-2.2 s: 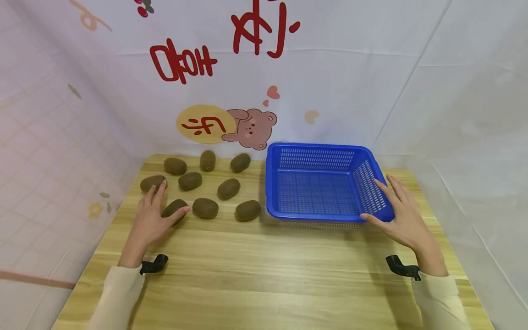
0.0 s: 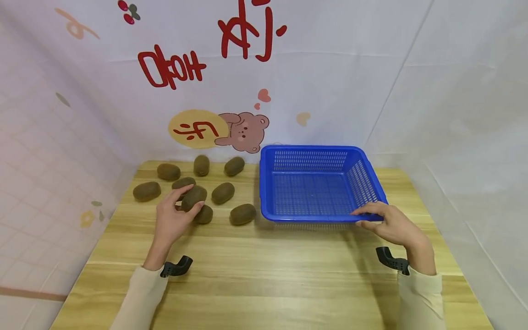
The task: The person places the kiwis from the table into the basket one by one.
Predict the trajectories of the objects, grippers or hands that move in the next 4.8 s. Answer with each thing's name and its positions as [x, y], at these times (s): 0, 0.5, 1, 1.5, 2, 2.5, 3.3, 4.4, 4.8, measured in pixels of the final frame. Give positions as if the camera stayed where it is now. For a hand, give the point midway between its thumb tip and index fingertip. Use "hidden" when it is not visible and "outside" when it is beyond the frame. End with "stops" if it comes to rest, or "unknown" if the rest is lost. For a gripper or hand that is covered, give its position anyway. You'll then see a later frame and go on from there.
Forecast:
brown kiwi: [194, 197] [214, 189] [235, 179] [257, 176] [278, 179] [284, 185] [307, 200] stops
left hand: [198, 195] [218, 186] [240, 176] [263, 174] [285, 178] [292, 183] [281, 182] [233, 179] [218, 187]

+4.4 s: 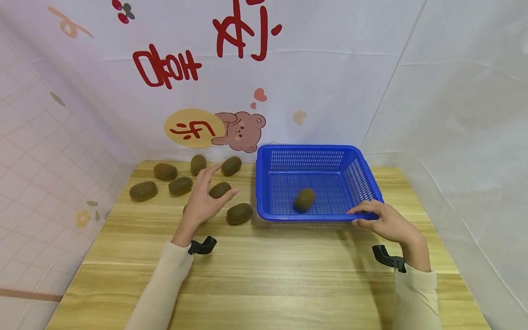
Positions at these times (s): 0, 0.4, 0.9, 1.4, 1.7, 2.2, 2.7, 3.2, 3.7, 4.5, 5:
brown kiwi: [196, 213] [196, 213] [196, 213] [197, 215] [199, 214] [204, 205] [211, 196] [224, 189] [235, 183] [264, 178] [273, 177]
left hand: [229, 178] [215, 187] [205, 205] [201, 213] [202, 212] [205, 204] [214, 197] [228, 188] [239, 182] [269, 177] [279, 177]

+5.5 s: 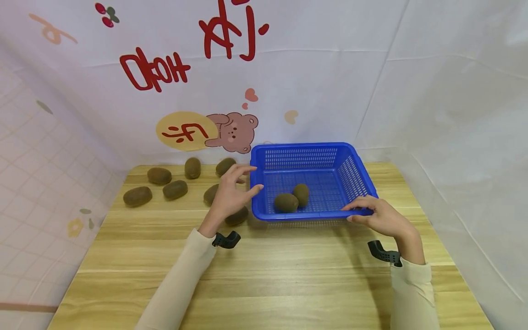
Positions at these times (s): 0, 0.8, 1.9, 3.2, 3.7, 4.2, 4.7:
brown kiwi: [214, 194] [214, 194] [215, 194] [217, 190] [228, 181] [245, 172] [265, 171]
left hand: [260, 178] [233, 179] [220, 191] [221, 188] [232, 179] [249, 171] [270, 171]

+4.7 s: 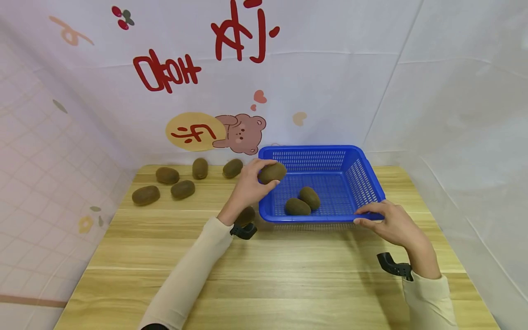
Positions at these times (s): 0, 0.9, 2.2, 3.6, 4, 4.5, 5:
brown kiwi: [272, 172] [278, 207] stops
brown kiwi: [243, 216] [243, 216] [242, 214] [239, 201] [240, 189] [250, 179] [264, 171]
left hand: [278, 172] [270, 172] [250, 208] [244, 200] [246, 188] [255, 178] [271, 170]

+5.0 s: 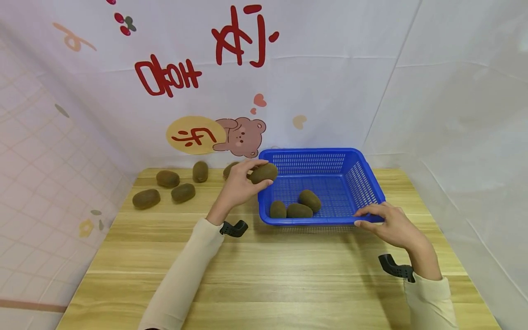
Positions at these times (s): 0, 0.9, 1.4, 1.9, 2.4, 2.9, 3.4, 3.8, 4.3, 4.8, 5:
brown kiwi: [264, 173] [281, 170] [304, 183] stops
left hand: [271, 173] [288, 170] [278, 169] [261, 159] [248, 158] [240, 162] [235, 166] [236, 167] [236, 165] [239, 164] [240, 164]

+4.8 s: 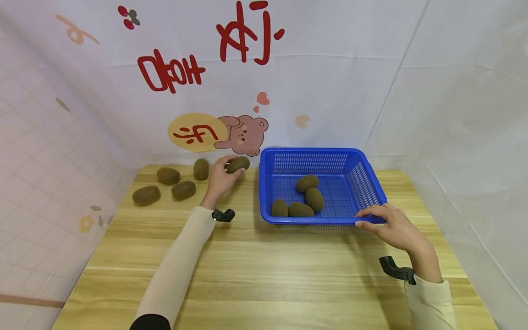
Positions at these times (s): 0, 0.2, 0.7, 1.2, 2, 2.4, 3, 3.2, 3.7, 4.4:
brown kiwi: [238, 164] [240, 164] [245, 162] [257, 163] [280, 172] [288, 177] stops
left hand: [241, 163] [242, 162] [247, 160] [259, 161] [282, 172] [281, 171] [259, 164] [249, 163] [226, 165] [200, 175]

